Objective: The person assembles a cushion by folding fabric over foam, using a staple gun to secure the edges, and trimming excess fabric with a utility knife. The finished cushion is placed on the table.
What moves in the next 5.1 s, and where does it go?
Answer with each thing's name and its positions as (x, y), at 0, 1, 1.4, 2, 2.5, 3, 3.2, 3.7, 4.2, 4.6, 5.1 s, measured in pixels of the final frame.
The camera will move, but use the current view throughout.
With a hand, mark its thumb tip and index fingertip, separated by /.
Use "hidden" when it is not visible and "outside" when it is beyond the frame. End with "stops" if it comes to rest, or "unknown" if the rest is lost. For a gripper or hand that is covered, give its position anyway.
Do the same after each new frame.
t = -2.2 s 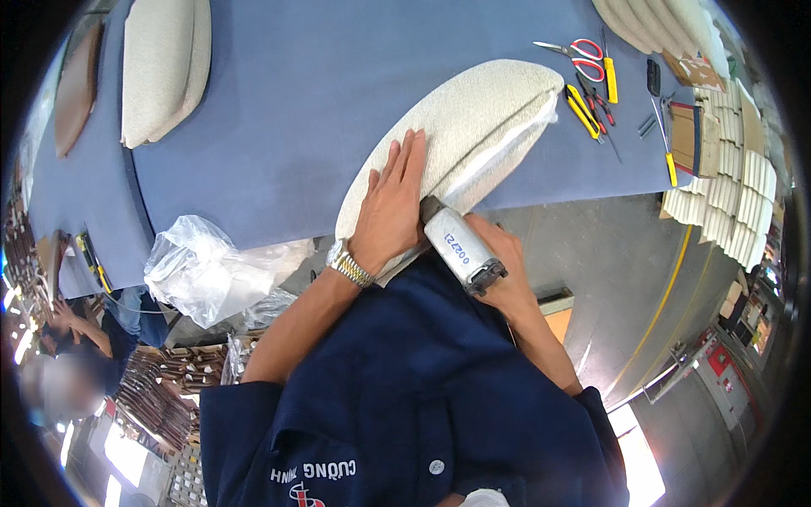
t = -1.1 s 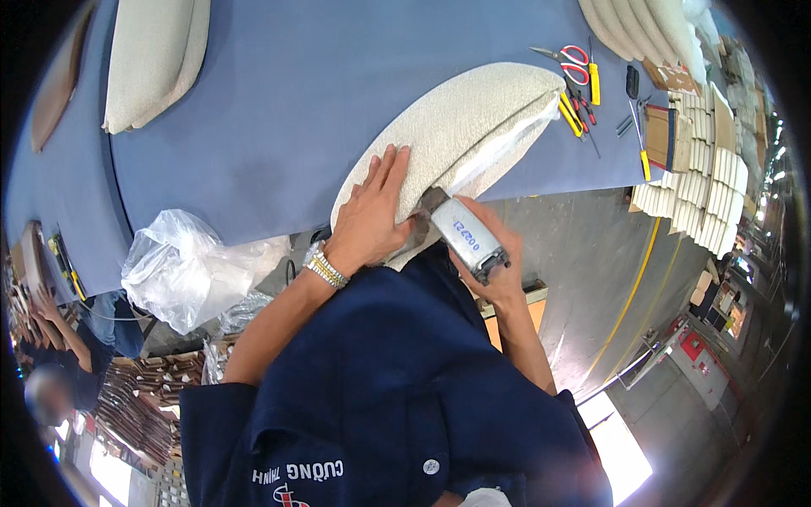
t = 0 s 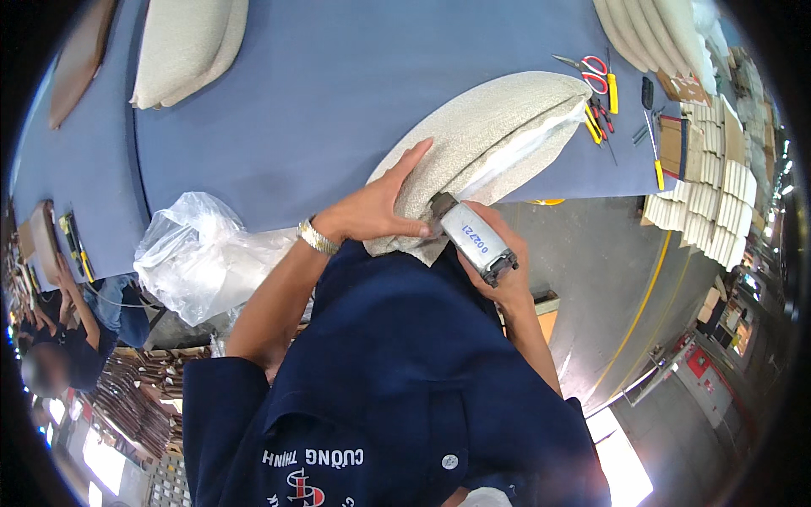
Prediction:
beige fabric cushion: (479, 144) (473, 142) (473, 147) (472, 151) (470, 155) (471, 159) (471, 158) (464, 153) (422, 127) (412, 133) (410, 102)
silver staple gun: (474, 238) (454, 251) (452, 255) (448, 261) (447, 275) (446, 276) (447, 278) (516, 269) (568, 140) (562, 138) (562, 138)
left hand: (431, 229)/(434, 144) (413, 218)/(416, 149) (406, 230)/(398, 163) (401, 233)/(402, 171) (401, 241)/(402, 178) (400, 254)/(393, 185) (403, 251)/(393, 186) (378, 232)/(404, 181) (341, 195)/(333, 170) (363, 172)/(366, 168) (399, 78)/(359, 83)
right hand: (460, 245)/(467, 203) (444, 257)/(451, 215) (443, 259)/(449, 218) (437, 268)/(444, 225) (437, 282)/(440, 239) (435, 284)/(443, 238) (436, 287)/(443, 242) (496, 269)/(506, 238) (558, 149)/(581, 128) (550, 98)/(554, 86) (577, 100)/(585, 95)

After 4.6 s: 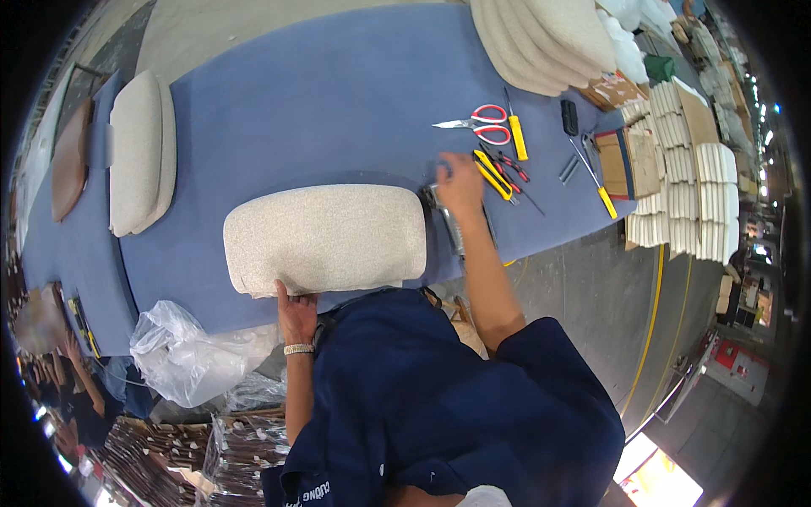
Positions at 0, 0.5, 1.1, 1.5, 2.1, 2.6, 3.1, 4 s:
beige fabric cushion: (326, 238) (309, 208) (301, 205) (289, 222) (307, 222) (311, 222) (305, 225) (276, 227)
yellow utility knife: (493, 176) (498, 176) (393, 155) (398, 165) (280, 99) (263, 113) (267, 125) (332, 225)
left hand: (281, 281)/(292, 274) (268, 211)/(251, 215) (279, 159)/(237, 156) (244, 124)/(234, 122) (236, 124)/(237, 132) (237, 126)/(239, 133) (233, 127)/(236, 135) (220, 98)/(224, 99)
right hand: (451, 174)/(455, 159) (494, 162)/(503, 154) (391, 161)/(397, 146) (385, 173)/(382, 162) (284, 102)/(276, 89) (257, 114)/(253, 105) (259, 128)/(252, 117) (313, 222)/(305, 204)

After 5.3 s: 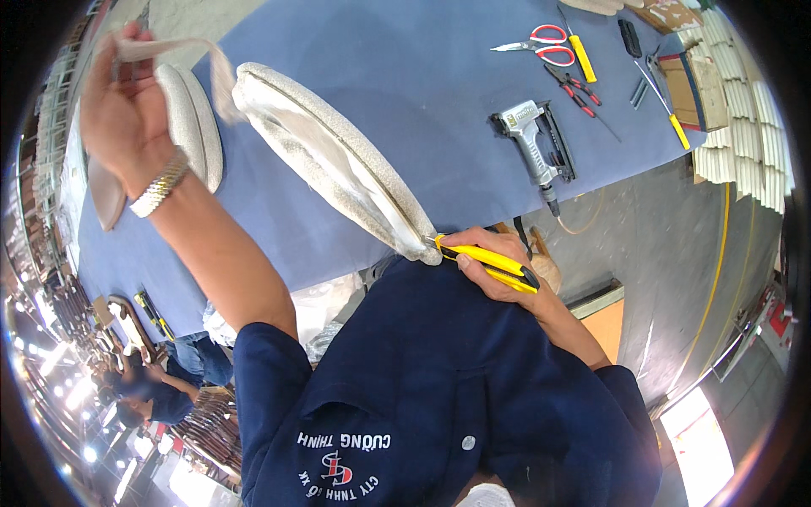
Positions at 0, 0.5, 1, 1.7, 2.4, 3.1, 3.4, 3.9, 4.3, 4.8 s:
beige fabric cushion: (336, 158) (416, 109) (416, 109) (398, 98) (338, 157) (381, 189) (405, 194) (449, 189) (462, 185) (478, 182)
silver staple gun: (535, 142) (535, 142) (535, 142) (535, 142) (529, 143) (523, 155) stops
yellow utility knife: (488, 262) (566, 76) (502, 58) stops
thin beige fabric strip: (196, 48) (155, 224) (425, 235) (602, 251) hidden hidden hidden hidden hidden hidden
left hand: (103, 52)/(115, 39) (87, 298)/(86, 276) (408, 239)/(410, 237) (418, 171)/(414, 164) (293, 254)/(308, 244) (332, 274)/(348, 274) (382, 221)/(361, 185) (481, 111)/(472, 78) (470, 100)/(476, 74) (481, 81)/(492, 59)
right hand: (458, 260)/(446, 242) (558, 91)/(576, 80) (415, 265)/(408, 249) (613, 250)/(618, 246) (535, 117)/(529, 109) (388, 48)/(381, 63) (416, 61)/(417, 77) (483, 65)/(462, 76) (490, 61)/(465, 71) (500, 50)/(483, 57)

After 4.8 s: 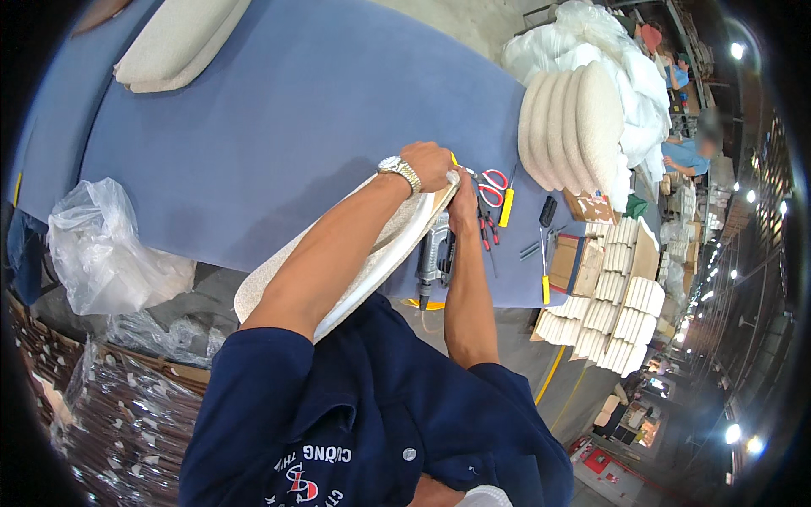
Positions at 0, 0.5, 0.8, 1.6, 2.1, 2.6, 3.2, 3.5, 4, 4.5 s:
beige fabric cushion: (365, 253) (364, 250) (345, 250) (307, 261) (306, 233) (308, 236) (312, 239) (309, 238) (316, 243) (316, 240)
left hand: (436, 179)/(453, 170) (442, 191)/(453, 175) (375, 221)/(375, 185) (208, 274)/(234, 259) (208, 260)/(228, 249) (212, 262)/(227, 250) (212, 267)/(227, 255) (209, 269)/(223, 255) stops
right hand: (461, 167)/(442, 164) (463, 173)/(441, 169) (451, 173)/(438, 165) (253, 306)/(237, 282) (223, 271)/(227, 261) (225, 274)/(230, 264) (229, 280)/(228, 266) (232, 279)/(225, 270) (231, 279)/(211, 279) (232, 279)/(216, 275)

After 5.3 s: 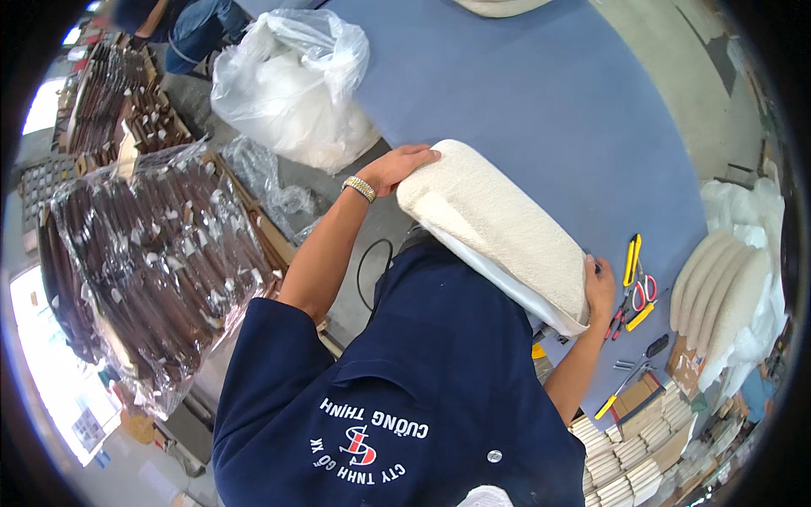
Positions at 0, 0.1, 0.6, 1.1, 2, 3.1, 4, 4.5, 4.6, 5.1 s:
beige fabric cushion: (497, 232) (492, 230) (513, 188) (510, 225) (553, 194) (567, 173) (556, 147) (609, 192) (656, 200) hidden
left hand: (436, 156)/(435, 156) (439, 156)/(438, 154) (418, 169)/(435, 130) (502, 253)/(540, 214) (551, 170)/(556, 166) (531, 170)/(539, 146) (506, 58)/(534, 70) (570, 105)/(577, 125) (623, 113)/(622, 134) unknown
right hand: (586, 257)/(595, 261) (593, 252)/(601, 258) (623, 214)/(615, 210) (598, 265)/(598, 254) (572, 209)/(571, 192) (615, 149)/(633, 159) (603, 285)/(614, 276) (551, 250)/(557, 229) (583, 283)/(595, 256) (593, 357)/(600, 364)

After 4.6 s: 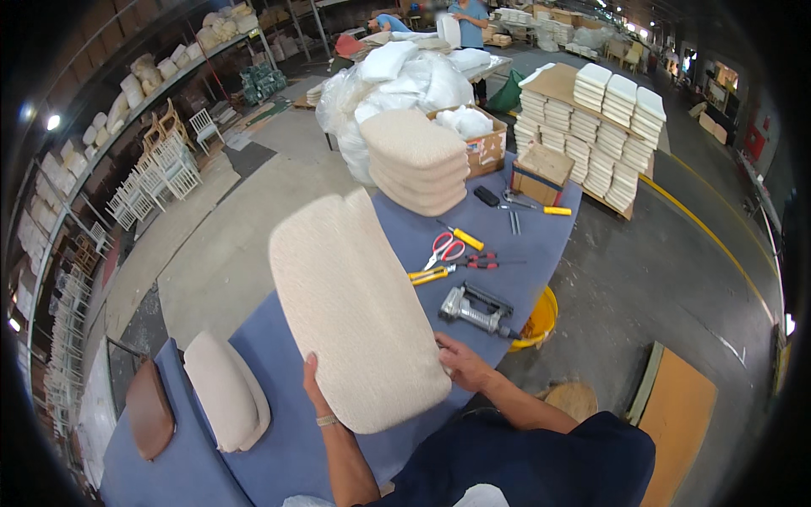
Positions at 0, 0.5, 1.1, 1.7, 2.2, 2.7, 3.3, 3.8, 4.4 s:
beige fabric cushion: (356, 314) (399, 87) (411, 137) stops
beige fabric cushion: (222, 390) (222, 390) (222, 390) (222, 390) (222, 390) (223, 390) (217, 415) (318, 458) (344, 486)
left hand: (308, 354)/(326, 339) (352, 100)/(364, 102) (391, 141)/(379, 151) (366, 279)/(361, 278) (274, 387)/(272, 371) (254, 441)/(240, 409) (194, 441)/(176, 430) (322, 468)/(271, 457) outside
right hand: (434, 353)/(420, 337) (524, 257)/(528, 245) (531, 263)/(534, 252) (531, 238)/(530, 233) (378, 349)/(372, 348) (190, 437)/(183, 433) outside (260, 436)/(250, 419) (321, 425)/(326, 429)

